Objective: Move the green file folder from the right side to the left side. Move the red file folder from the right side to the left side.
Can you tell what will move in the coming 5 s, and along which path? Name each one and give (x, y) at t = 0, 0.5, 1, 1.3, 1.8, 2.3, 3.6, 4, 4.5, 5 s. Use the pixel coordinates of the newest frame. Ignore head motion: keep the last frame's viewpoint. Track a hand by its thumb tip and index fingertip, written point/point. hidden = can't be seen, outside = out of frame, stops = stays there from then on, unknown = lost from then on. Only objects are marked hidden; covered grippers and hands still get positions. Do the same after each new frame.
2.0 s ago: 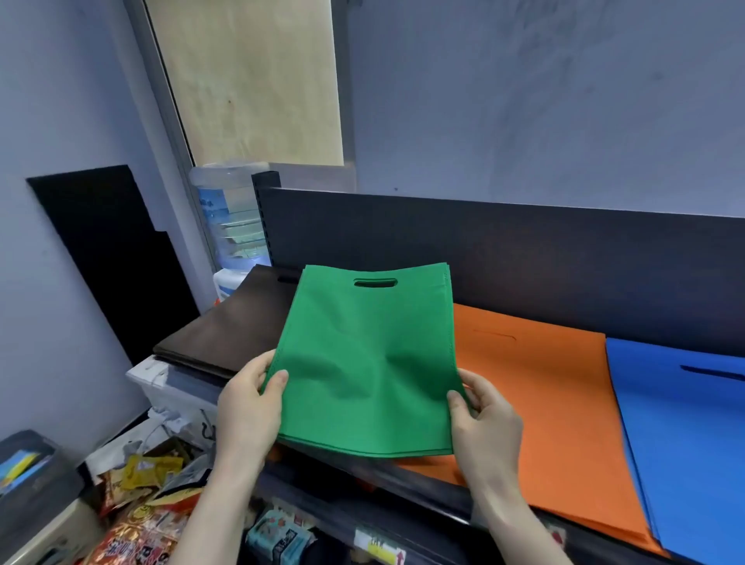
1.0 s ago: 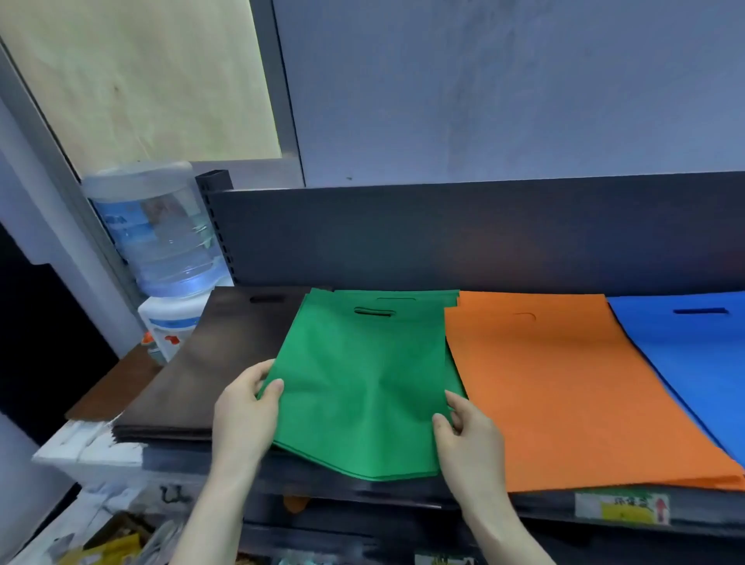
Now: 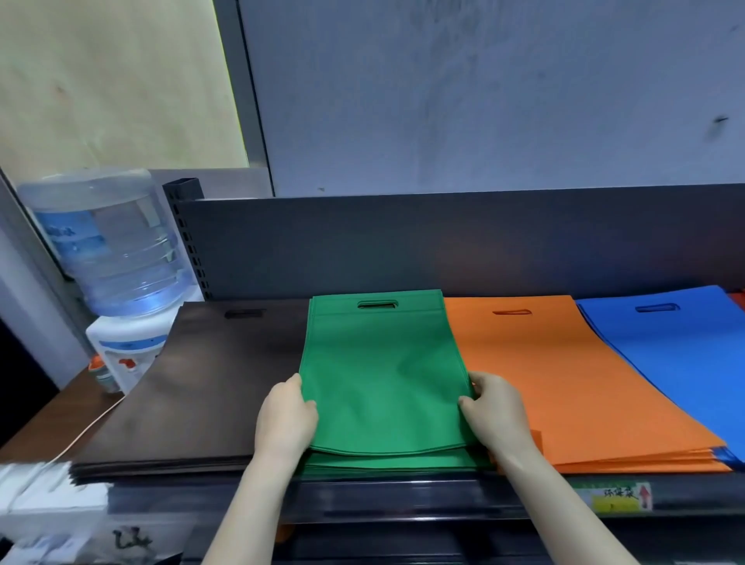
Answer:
bunch of green bags: (384, 373) (442, 309) stops
stack of red bags: (738, 299) (738, 299) (738, 299) (738, 299) (738, 299) (738, 299) outside outside outside outside
left hand: (302, 399)/(301, 383) (359, 376)/(344, 338) (520, 378)/(510, 344) (694, 395)/(673, 360) outside outside outside outside outside outside
right hand: (471, 404)/(448, 386) (485, 392)/(482, 372) (642, 411)/(634, 364) outside outside outside outside outside outside outside

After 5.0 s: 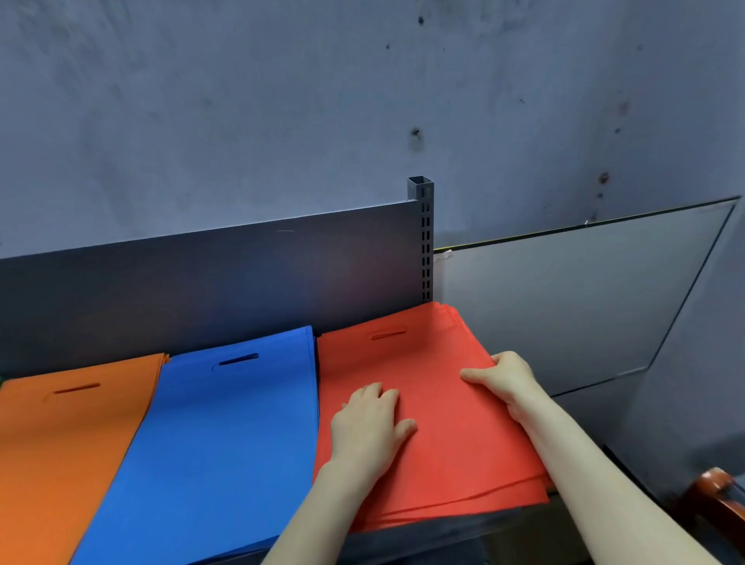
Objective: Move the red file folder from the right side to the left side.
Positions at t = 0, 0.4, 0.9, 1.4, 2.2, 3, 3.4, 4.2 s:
stack of red bags: (424, 414) (442, 384) (420, 288) (406, 304) (411, 312) (420, 306) (414, 315) (401, 404)
left hand: (415, 414)/(397, 387) (367, 371)/(321, 340) (345, 299)/(323, 267) (332, 315)/(316, 295) (336, 342)/(307, 297) (341, 354)/(318, 298) (344, 337)/(309, 274) (340, 388)/(336, 377)
right hand: (459, 376)/(476, 376) (499, 359)/(500, 338) (488, 289)/(495, 258) (471, 305)/(481, 286) (482, 314)/(484, 300) (481, 314)/(486, 296) (483, 307)/(490, 284) (371, 370)/(368, 357)

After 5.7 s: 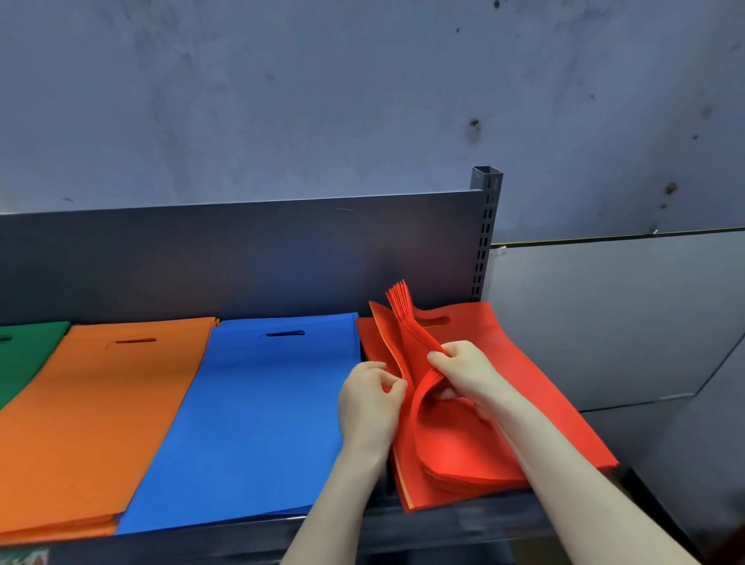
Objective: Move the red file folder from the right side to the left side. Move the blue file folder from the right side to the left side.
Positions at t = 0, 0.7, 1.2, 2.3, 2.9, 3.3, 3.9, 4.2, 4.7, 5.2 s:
stack of red bags: (483, 408) (479, 403) (488, 398) (439, 377) (439, 377) (439, 377) (439, 377) (439, 377) (439, 377) (450, 400)
single orange bag: (390, 344) (396, 364) (369, 395) (232, 430) (168, 447) (95, 411) (97, 413) (104, 404) stops
left hand: (399, 378)/(405, 392) (414, 380)/(408, 394) (335, 340)/(333, 346) (126, 415)/(118, 422) (50, 424)/(39, 437) outside (7, 399)/(2, 395) (64, 366)/(65, 351) (301, 380)/(309, 360) (384, 384)/(377, 385)
right hand: (432, 358)/(435, 370) (419, 374)/(422, 373) (433, 362)/(425, 362) (318, 393)/(318, 397) (261, 390)/(247, 390) (183, 390)/(179, 396) (171, 406)/(170, 418) (184, 380)/(191, 376) (391, 385)/(386, 368) (520, 376)/(522, 364)

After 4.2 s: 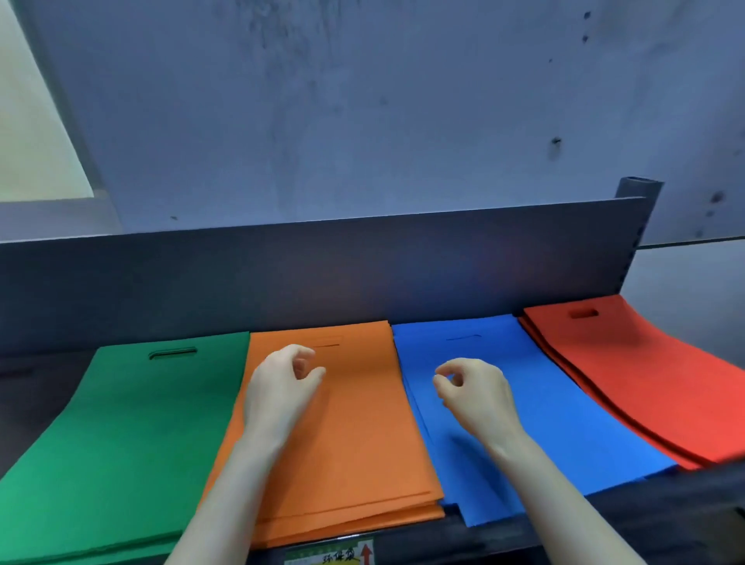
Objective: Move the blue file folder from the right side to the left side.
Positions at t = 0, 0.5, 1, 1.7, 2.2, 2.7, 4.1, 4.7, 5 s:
stack of red bags: (640, 375) (640, 375) (648, 387) (678, 380) (705, 330) (699, 299) (680, 379) (689, 376) (689, 376)
left hand: (321, 366)/(314, 353) (560, 368)/(550, 351) (600, 373)/(588, 375) (613, 369)/(603, 370) (615, 321)/(617, 313) (608, 315)/(594, 301) (581, 371)/(601, 371) (610, 355)/(573, 339) (579, 371)/(540, 352)
right hand: (443, 374)/(436, 372) (639, 369)/(620, 356) (707, 362)/(695, 353) (722, 356)/(711, 348) outside outside (702, 367)/(701, 376) (696, 345)/(688, 321) (647, 362)/(633, 334)

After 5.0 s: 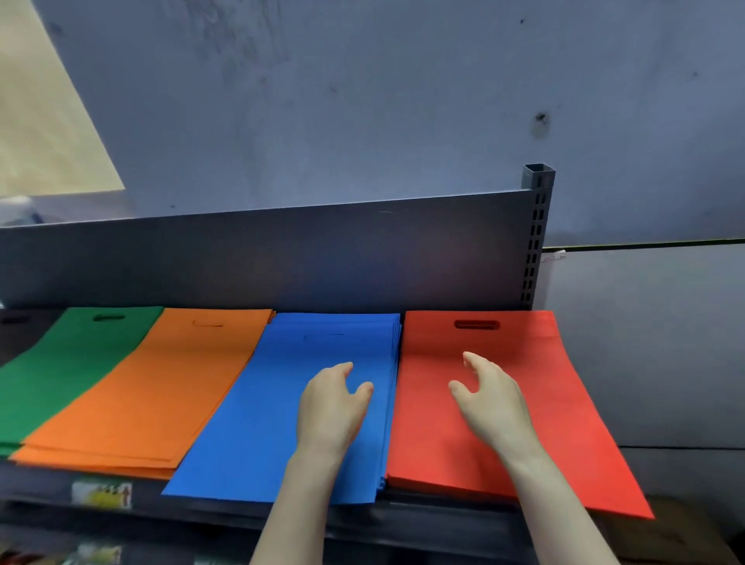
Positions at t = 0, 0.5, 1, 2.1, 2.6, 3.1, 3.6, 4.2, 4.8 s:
stack of blue bags: (300, 402) (300, 402) (300, 402) (295, 407) (307, 386) (286, 308) (283, 298) (285, 312) (291, 325)
left hand: (363, 377)/(344, 353) (283, 366)/(273, 344) (232, 373)/(226, 380) (240, 374)/(254, 375) (253, 351)/(250, 325) (227, 267)/(227, 258) (225, 253)/(224, 246) (226, 254)/(231, 256) (228, 292)/(240, 294)
right hand: (453, 379)/(466, 347) (381, 381)/(392, 363) (376, 389)/(365, 389) (361, 362)/(355, 356) (372, 350)/(364, 325) (367, 302)/(352, 271) (356, 274)/(364, 255) (369, 273)/(365, 257) (373, 315)/(363, 304)

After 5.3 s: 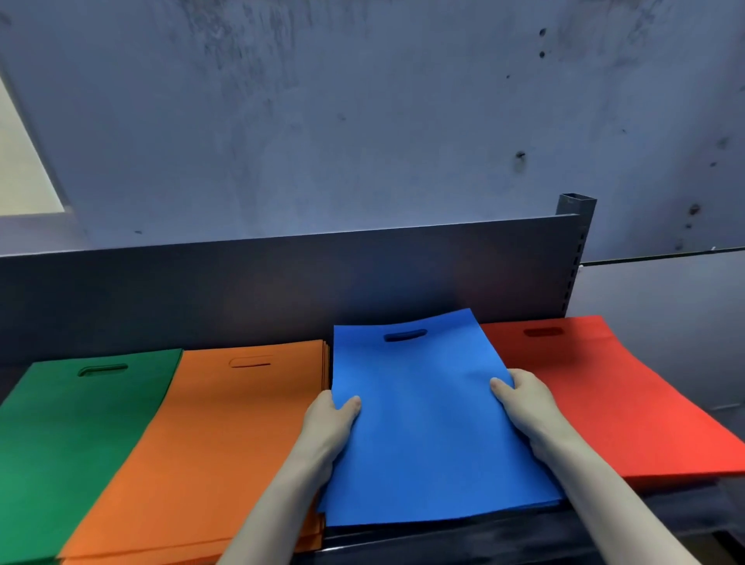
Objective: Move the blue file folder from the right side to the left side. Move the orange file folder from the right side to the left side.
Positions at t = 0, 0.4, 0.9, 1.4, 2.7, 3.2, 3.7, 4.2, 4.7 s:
single orange bag: (216, 443) (216, 443) (216, 443) (216, 443) (216, 443) (225, 443) (205, 403) (199, 344) (200, 350)
stack of orange bags: (216, 447) (216, 447) (216, 447) (216, 447) (216, 447) (225, 453) (206, 408) (201, 341) (202, 344)
left hand: (357, 396)/(356, 407) (358, 409)/(352, 397) (362, 415)/(345, 410) (353, 410)/(342, 391) (166, 432)/(163, 428) (165, 432)/(158, 429) (150, 352)/(160, 346) (144, 355)/(139, 340) (143, 357)/(138, 352)
right hand: (495, 384)/(486, 394) (487, 389)/(499, 398) (487, 397)/(501, 405) (452, 398)/(455, 382) (308, 406)/(307, 417) (295, 405)/(307, 396) (294, 367)/(289, 342) (276, 361)/(287, 337) (285, 371)/(288, 348)

